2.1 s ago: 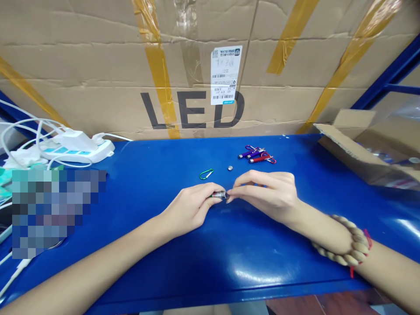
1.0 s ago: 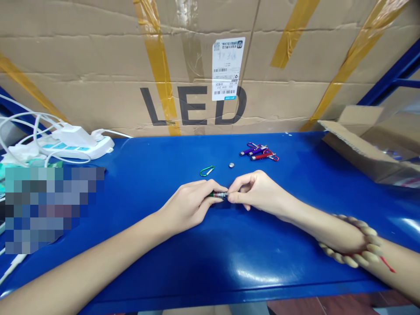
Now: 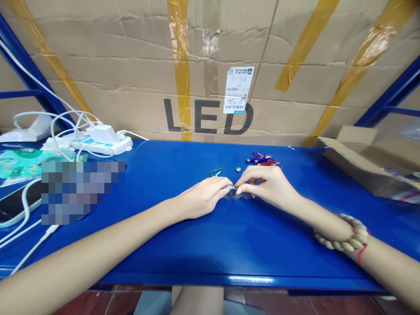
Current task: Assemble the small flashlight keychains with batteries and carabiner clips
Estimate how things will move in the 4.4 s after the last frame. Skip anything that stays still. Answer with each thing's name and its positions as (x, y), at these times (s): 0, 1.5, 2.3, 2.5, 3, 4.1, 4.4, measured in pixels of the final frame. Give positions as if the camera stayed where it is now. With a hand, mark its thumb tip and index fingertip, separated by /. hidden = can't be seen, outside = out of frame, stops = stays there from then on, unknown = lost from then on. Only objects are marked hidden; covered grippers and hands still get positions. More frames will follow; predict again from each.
green mini flashlight body: (229, 187) (220, 178) (222, 180) (222, 182) (223, 184) (218, 178) (218, 183)
left hand: (230, 189)/(233, 194) (226, 179)/(227, 178) (227, 182)/(228, 180) (227, 183)/(229, 181) (230, 186)/(232, 183) (227, 180)/(228, 178) (229, 182)/(230, 180)
right hand: (235, 190)/(237, 189) (242, 170)/(255, 185) (238, 176)/(233, 165) (239, 176)/(232, 169) (238, 176)/(233, 173) (250, 168)/(246, 165) (249, 167)/(247, 163)

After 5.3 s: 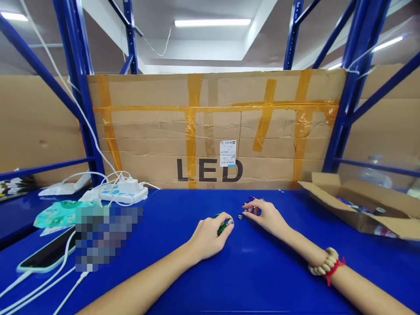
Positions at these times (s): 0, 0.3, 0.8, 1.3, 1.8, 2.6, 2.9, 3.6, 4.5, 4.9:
green mini flashlight body: (224, 226) (225, 226) (225, 216) (217, 213) (219, 216) (225, 218) (225, 217) (229, 227) (224, 219) (220, 214)
silver button battery: (240, 217) (240, 217) (240, 217) (227, 203) (226, 214) (230, 216) (228, 215) (233, 228) (231, 219) (227, 213)
left hand: (232, 225)/(235, 225) (233, 225)/(234, 226) (227, 217)/(231, 218) (222, 212)/(225, 215) (224, 216)/(227, 222) (228, 219)/(230, 226) (228, 219)/(230, 227) (230, 228)/(232, 234) (228, 221)/(233, 216) (224, 215)/(228, 214)
right hand: (244, 211)/(243, 209) (242, 212)/(241, 210) (239, 207)/(231, 205) (224, 200)/(217, 194) (226, 211)/(220, 202) (232, 215)/(226, 208) (230, 214)/(231, 206) (232, 226)/(235, 227) (230, 219)/(238, 224) (230, 212)/(231, 210)

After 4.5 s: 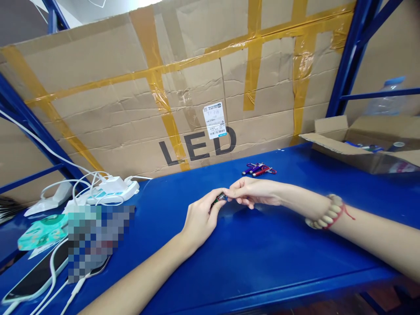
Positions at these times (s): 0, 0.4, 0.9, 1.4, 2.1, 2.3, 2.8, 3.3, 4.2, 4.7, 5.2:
silver button battery: (227, 196) (221, 190) (226, 196) (225, 196) (224, 200) (224, 199) (227, 199) (226, 202) hidden hidden hidden
left hand: (222, 200)/(228, 193) (217, 195)/(222, 191) (221, 199)/(228, 197) (221, 198)/(227, 198) (221, 202)/(227, 203) (221, 202)/(227, 201) (223, 203)/(227, 200) (222, 204)/(221, 209) (220, 199)/(226, 199) (219, 200)/(224, 208) (216, 201)/(223, 201)
right hand: (222, 199)/(234, 202) (221, 192)/(224, 188) (225, 200)/(227, 194) (224, 196)/(227, 192) (223, 200)/(225, 201) (222, 201)/(224, 202) (225, 201)/(227, 201) (223, 204)/(226, 205) (226, 194)/(224, 194) (223, 193)/(229, 195) (220, 195)/(226, 203)

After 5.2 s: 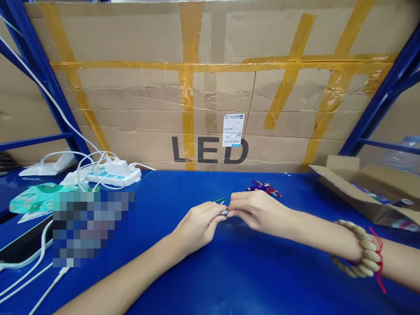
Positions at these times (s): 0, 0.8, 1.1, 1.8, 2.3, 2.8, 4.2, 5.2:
green mini flashlight body: (222, 213) (226, 212) (220, 209) (211, 226) (204, 229) (204, 226) (207, 231) (205, 223)
left hand: (225, 214)/(230, 214) (224, 214)/(229, 215) (223, 213)/(230, 211) (212, 232)/(217, 229) (210, 230)/(216, 225) (211, 228)/(216, 222) (214, 233)/(218, 228) (211, 230)/(210, 223)
right hand: (229, 209)/(232, 218) (228, 213)/(232, 224) (226, 216)/(231, 214) (216, 233)/(219, 237) (210, 225)/(212, 225) (211, 225)/(204, 215) (212, 222)/(203, 215) (220, 221)/(220, 216)

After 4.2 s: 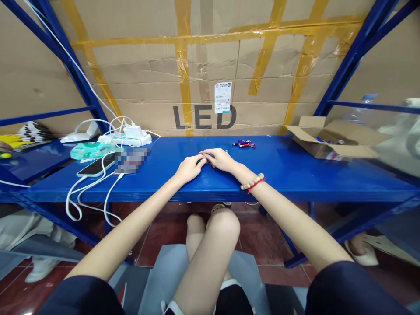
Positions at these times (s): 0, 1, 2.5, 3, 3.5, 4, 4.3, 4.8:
green mini flashlight body: (200, 161) (198, 152) (196, 157) (199, 158) (199, 156) (198, 153) stops
left hand: (205, 160)/(208, 160) (202, 154)/(202, 154) (202, 156)/(201, 161) (205, 157)/(204, 161) (204, 157)/(206, 158) (201, 154)/(205, 156) (200, 153)/(204, 154) (199, 152)/(203, 152)
right hand: (203, 154)/(198, 153) (210, 158)/(210, 157) (210, 155)/(213, 157) (203, 149)/(203, 150) (203, 151)/(201, 149) (204, 149)/(200, 146) (203, 150)/(200, 148) (206, 146)/(203, 144)

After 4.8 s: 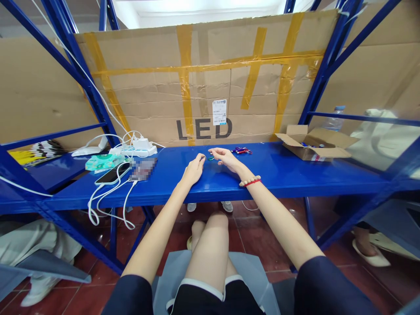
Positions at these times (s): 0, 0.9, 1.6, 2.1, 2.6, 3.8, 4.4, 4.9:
right hand: (210, 153)/(207, 152) (211, 153)/(211, 149) (209, 157)/(210, 152) (209, 161)/(210, 160) (207, 166)/(212, 167) (206, 163)/(207, 161) (206, 162)/(208, 161) (206, 163)/(207, 166)

